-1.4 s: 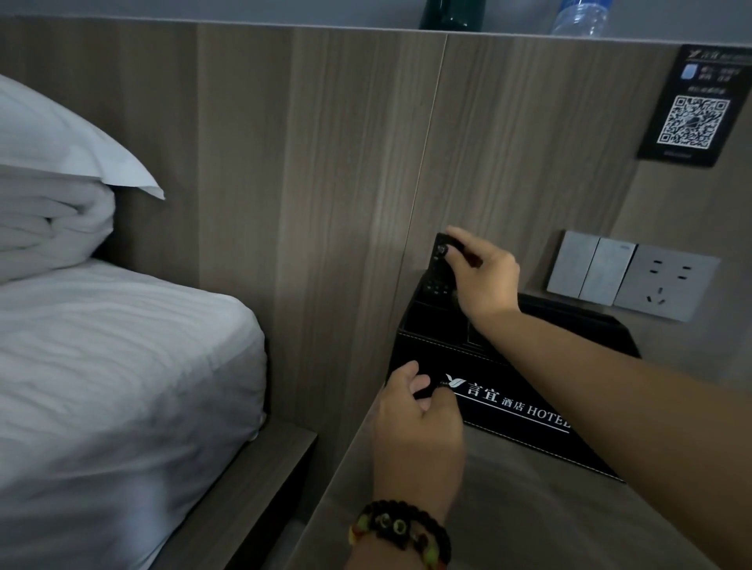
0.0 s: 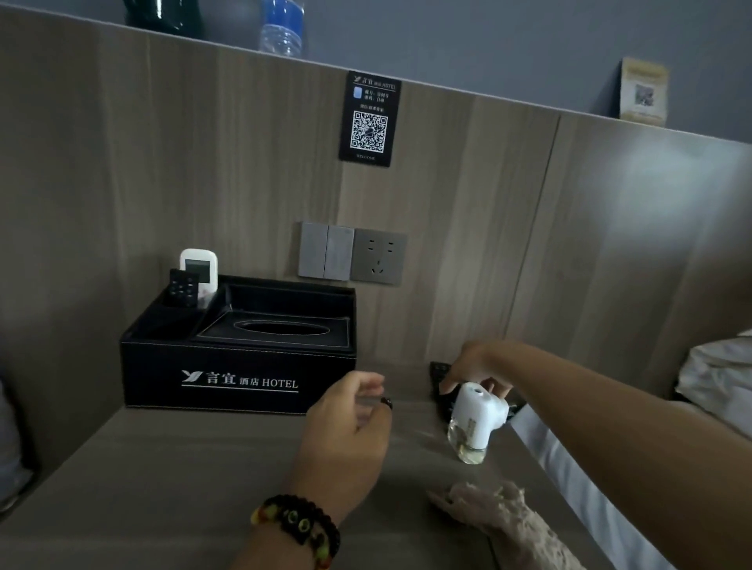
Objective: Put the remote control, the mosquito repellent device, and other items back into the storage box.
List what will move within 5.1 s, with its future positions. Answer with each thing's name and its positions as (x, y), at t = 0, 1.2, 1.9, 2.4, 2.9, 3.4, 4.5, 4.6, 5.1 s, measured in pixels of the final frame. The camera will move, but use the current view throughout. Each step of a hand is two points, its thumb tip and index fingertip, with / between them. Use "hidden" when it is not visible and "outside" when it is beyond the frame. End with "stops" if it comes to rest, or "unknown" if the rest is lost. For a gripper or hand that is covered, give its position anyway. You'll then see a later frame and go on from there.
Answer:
long black remote control: (445, 390) (241, 295) (164, 239) (171, 302) (167, 314) (180, 296) stops
white plug-in mosquito repellent device: (475, 422) (475, 422) (475, 422) (475, 422) (475, 422) (475, 422) (302, 332) (275, 336) (147, 304)
left hand: (385, 398)/(390, 376) (196, 372)/(194, 338) (81, 358)/(48, 339) (98, 357)/(62, 351) (134, 338)/(110, 325) (355, 361)/(353, 343) (277, 364)/(280, 336) (249, 365)/(254, 337) (129, 350)/(116, 324)
right hand: (438, 391)/(460, 394) (207, 302)/(241, 285) (161, 214)/(152, 173) (160, 288)/(156, 252) (162, 278)/(180, 229) (411, 352)/(399, 331) (321, 300)/(305, 286) (290, 318)/(262, 275) (155, 313)/(136, 258)

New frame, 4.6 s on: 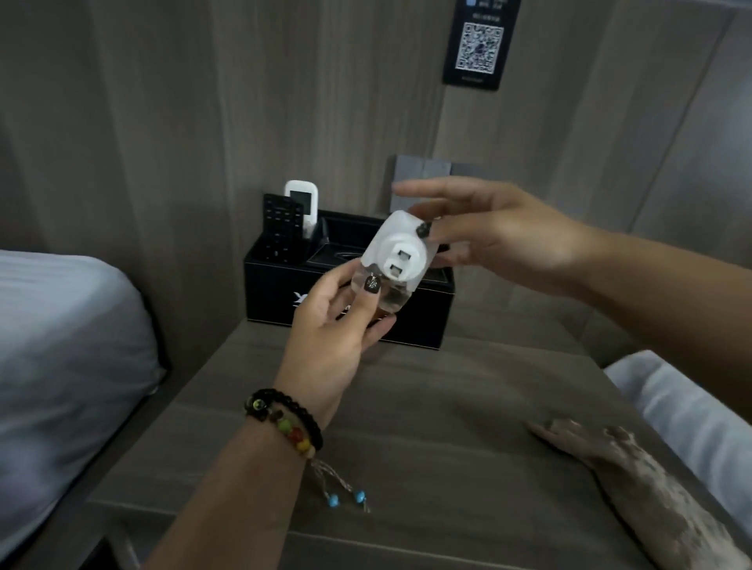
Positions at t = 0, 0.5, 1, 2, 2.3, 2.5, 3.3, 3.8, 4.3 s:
white plug-in mosquito repellent device: (395, 260) (273, 225) (270, 235) (283, 235) stops
beige fluffy cloth: (640, 491) (640, 491) (640, 491) (640, 491) (640, 491) outside outside outside outside
left hand: (371, 285)/(372, 262) (259, 267)/(244, 244) (268, 289)/(225, 261) (462, 355)/(452, 264) (611, 470)/(620, 381) (717, 565)/(721, 518) (712, 396)/(735, 400) (577, 450)/(583, 441) outside/(630, 473)
right hand: (420, 240)/(391, 197) (283, 234)/(266, 181) (281, 246)/(260, 201) (641, 360)/(631, 331) (682, 495)/(673, 464) (690, 499)/(688, 478) outside/(736, 406) outside outside/(634, 503)

